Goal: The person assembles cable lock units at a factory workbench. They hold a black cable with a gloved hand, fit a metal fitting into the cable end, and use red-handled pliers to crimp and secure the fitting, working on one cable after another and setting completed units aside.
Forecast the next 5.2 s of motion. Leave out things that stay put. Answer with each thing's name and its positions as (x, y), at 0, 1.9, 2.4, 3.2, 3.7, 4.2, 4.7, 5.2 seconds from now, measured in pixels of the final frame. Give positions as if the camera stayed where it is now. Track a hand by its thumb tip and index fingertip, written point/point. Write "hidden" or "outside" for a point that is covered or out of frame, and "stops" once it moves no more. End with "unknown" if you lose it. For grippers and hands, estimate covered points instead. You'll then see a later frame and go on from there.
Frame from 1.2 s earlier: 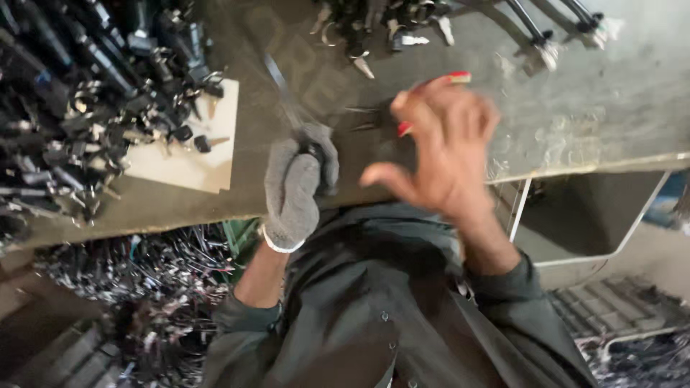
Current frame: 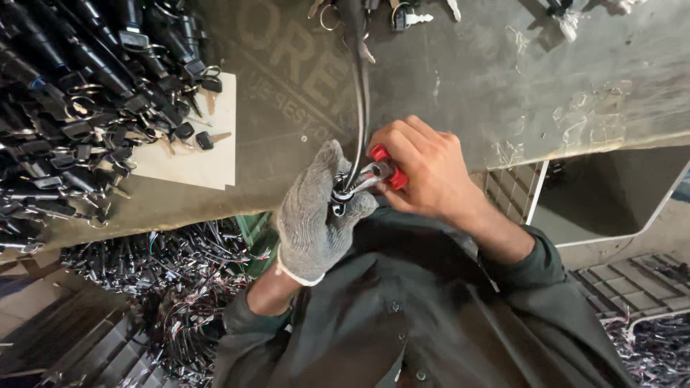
red-handled pliers: (384, 172) (397, 117) stops
black cable lock unit: hidden hidden hidden (356, 170) (341, 223) (268, 193) (431, 226) (285, 154)
right hand: (376, 178)/(384, 150) (371, 112)/(395, 48) unknown

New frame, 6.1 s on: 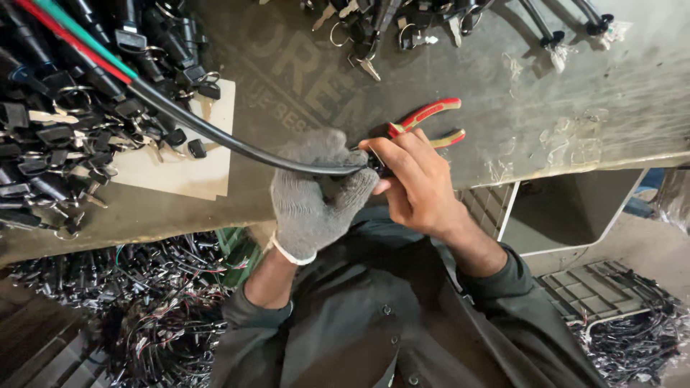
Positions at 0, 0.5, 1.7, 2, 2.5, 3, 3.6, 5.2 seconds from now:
red-handled pliers: (408, 126) (408, 126) (408, 126) (398, 140) (402, 154) (397, 165) (394, 175) (414, 104)
black cable lock unit: (291, 165) (311, 128) (372, 96) (335, 100) (416, 173) (402, 168) (394, 140) hidden
left hand: (372, 182)/(354, 169) (356, 176)/(319, 123) (381, 165)/(389, 130) (329, 156)/(343, 133) (353, 212)/(356, 162) (375, 232)/(357, 158) (366, 193)/(350, 157) unknown
right hand: (367, 178)/(371, 144) (373, 179)/(371, 145) (393, 162)/(396, 122) (380, 173)/(402, 111) (388, 153)/(393, 135) (366, 160)/(391, 144) (394, 176)/(408, 158) (411, 43)/(424, 7)

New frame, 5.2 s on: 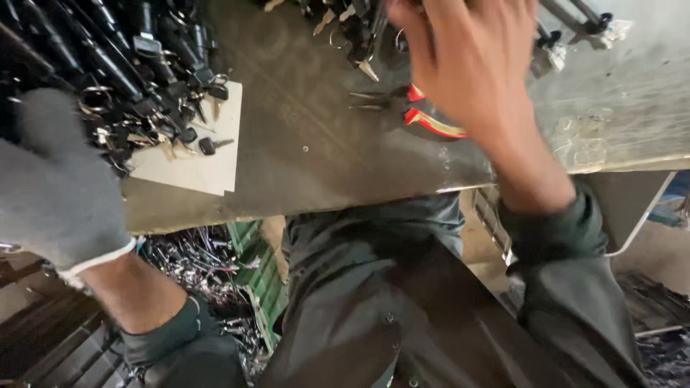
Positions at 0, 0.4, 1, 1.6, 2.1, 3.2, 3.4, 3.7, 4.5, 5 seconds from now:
black cable lock unit: hidden hidden (340, 181) (314, 188) (408, 229) (288, 142) (314, 158) (302, 179) (297, 158) (286, 197)

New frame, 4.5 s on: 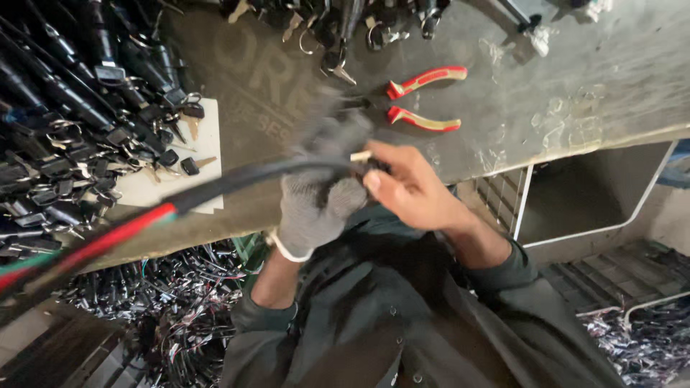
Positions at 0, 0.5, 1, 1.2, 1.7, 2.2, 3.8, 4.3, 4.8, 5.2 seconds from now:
red-handled pliers: (396, 102) (396, 102) (396, 102) (396, 102) (379, 168) (377, 175) (382, 174) (366, 126) stops
black cable lock unit: (282, 167) (275, 208) (319, 101) (304, 114) (383, 152) (380, 164) (407, 176) hidden hidden hidden
left hand: (361, 183)/(356, 165) (356, 228)/(361, 198) (342, 174)/(339, 143) (316, 174)/(327, 153) (330, 216)/(338, 168) (361, 243)/(334, 162) (346, 235)/(344, 169) unknown
right hand: (364, 173)/(360, 179) (360, 218)/(366, 227) (366, 175)/(366, 136) (362, 161)/(397, 91) (367, 169)/(371, 145) (354, 180)/(369, 155) (349, 178)/(367, 156) (368, 24)/outside outside outside

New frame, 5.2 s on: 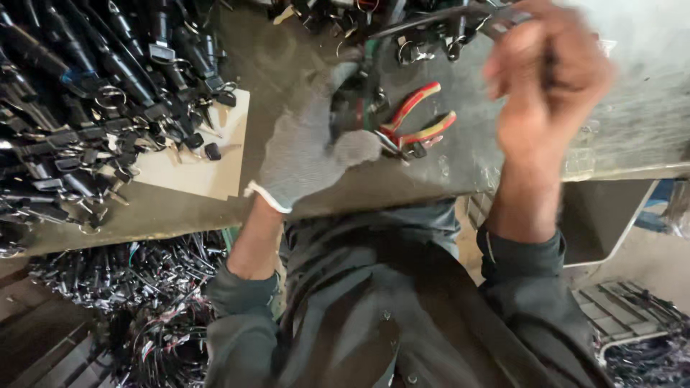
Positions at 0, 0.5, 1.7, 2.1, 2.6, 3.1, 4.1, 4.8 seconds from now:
black cable lock unit: (394, 32) (338, 95) (369, 199) (443, 229) (306, 163) (303, 200) (318, 203) (309, 117)
left hand: (376, 137)/(348, 76) (328, 155)/(334, 132) (390, 244)/(384, 207) (425, 237)/(418, 217) (356, 174)/(357, 151) (382, 203)/(349, 147) (377, 242)/(386, 204) (320, 170)/(329, 150)

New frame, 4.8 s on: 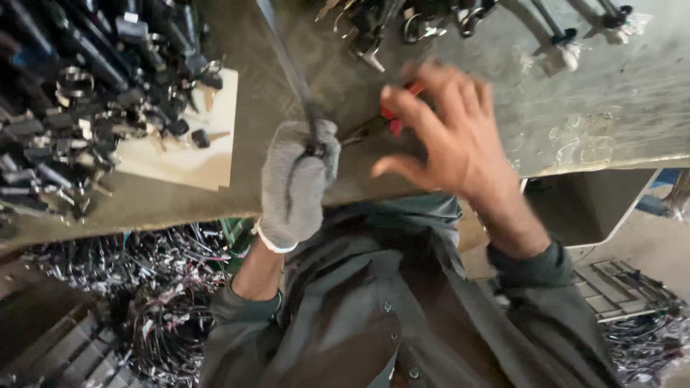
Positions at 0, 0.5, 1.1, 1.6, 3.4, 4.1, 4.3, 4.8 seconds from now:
red-handled pliers: (390, 119) (401, 166) (380, 163) (388, 185) (421, 109) stops
black cable lock unit: (304, 99) (394, 151) (383, 150) (391, 152) hidden hidden hidden hidden
black cable lock unit: hidden hidden hidden hidden hidden (383, 92) (375, 136) (291, 185)
black cable lock unit: hidden hidden hidden hidden hidden (356, 41) (362, 65) (362, 65)
left hand: (316, 158)/(326, 135) (342, 201)/(350, 152) (370, 222)/(341, 141) (363, 202)/(336, 167) (309, 106)/(259, 35) (354, 119)/(336, 47) (365, 193)/(357, 136) (286, 255)/(297, 257)
right hand: (376, 179)/(393, 104) (379, 172)/(383, 152) (354, 169)/(377, 145) (376, 175)/(394, 159) outside (395, 88)/(372, 63) (388, 108)/(389, 100) outside

